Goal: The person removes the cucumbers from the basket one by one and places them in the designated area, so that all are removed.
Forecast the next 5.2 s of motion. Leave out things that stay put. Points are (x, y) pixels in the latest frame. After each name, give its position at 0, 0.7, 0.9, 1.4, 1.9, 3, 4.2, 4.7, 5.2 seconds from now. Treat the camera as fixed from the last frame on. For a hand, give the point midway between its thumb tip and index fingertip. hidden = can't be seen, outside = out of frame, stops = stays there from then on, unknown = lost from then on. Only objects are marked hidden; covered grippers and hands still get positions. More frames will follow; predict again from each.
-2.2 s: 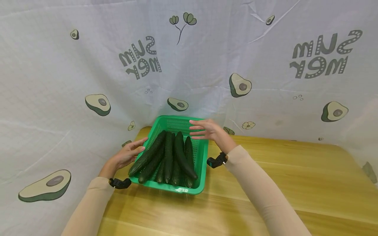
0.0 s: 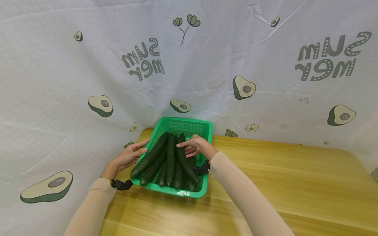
curved dark green cucumber: (183, 160) (182, 159) (184, 157) (188, 153) (200, 153) (226, 166) (226, 176) (224, 175) (223, 174)
right hand: (190, 144) (187, 144) (188, 142) (193, 135) (205, 133) (235, 146) (234, 157) (232, 157) (230, 157)

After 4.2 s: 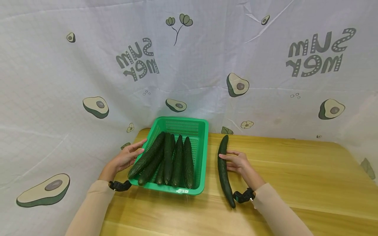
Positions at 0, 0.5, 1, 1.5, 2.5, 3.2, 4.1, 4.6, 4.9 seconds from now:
right hand: (230, 154) (228, 154) (227, 154) (227, 155) (233, 150) (218, 137) (197, 142) (194, 149) (195, 152)

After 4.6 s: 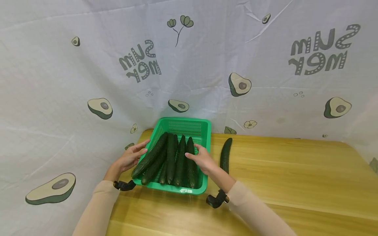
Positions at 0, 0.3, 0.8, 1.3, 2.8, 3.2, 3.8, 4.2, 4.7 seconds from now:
thick tapered dark green cucumber: (191, 163) (191, 163) (189, 162) (190, 161) (187, 156) (192, 153) (213, 151) (225, 152) (235, 158)
right hand: (196, 149) (197, 152) (195, 158) (195, 159) (196, 151) (200, 150) (222, 149) (234, 150) (245, 157)

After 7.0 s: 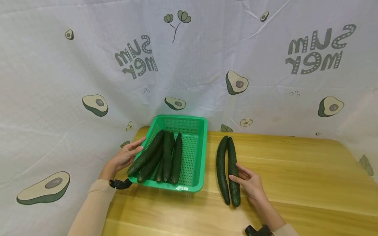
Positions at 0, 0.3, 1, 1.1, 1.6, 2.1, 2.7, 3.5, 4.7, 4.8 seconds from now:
thick tapered dark green cucumber: (233, 172) (233, 171) (232, 172) (224, 162) stops
right hand: (242, 171) (241, 172) (244, 171) (244, 171) (244, 167) (236, 142) (213, 125) (186, 125) (175, 139) (174, 140)

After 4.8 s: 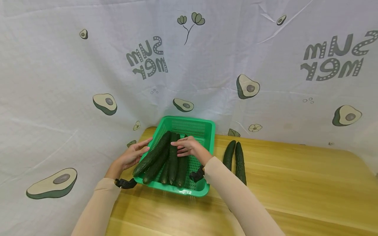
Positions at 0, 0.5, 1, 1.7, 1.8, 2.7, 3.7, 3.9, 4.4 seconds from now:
straight dark green cucumber: (173, 159) (173, 159) (174, 158) (176, 154) (177, 153) (189, 152) (212, 156) (217, 155) (232, 158)
right hand: (181, 142) (180, 144) (181, 145) (185, 140) (185, 139) (197, 135) (219, 137) (225, 138) (241, 139)

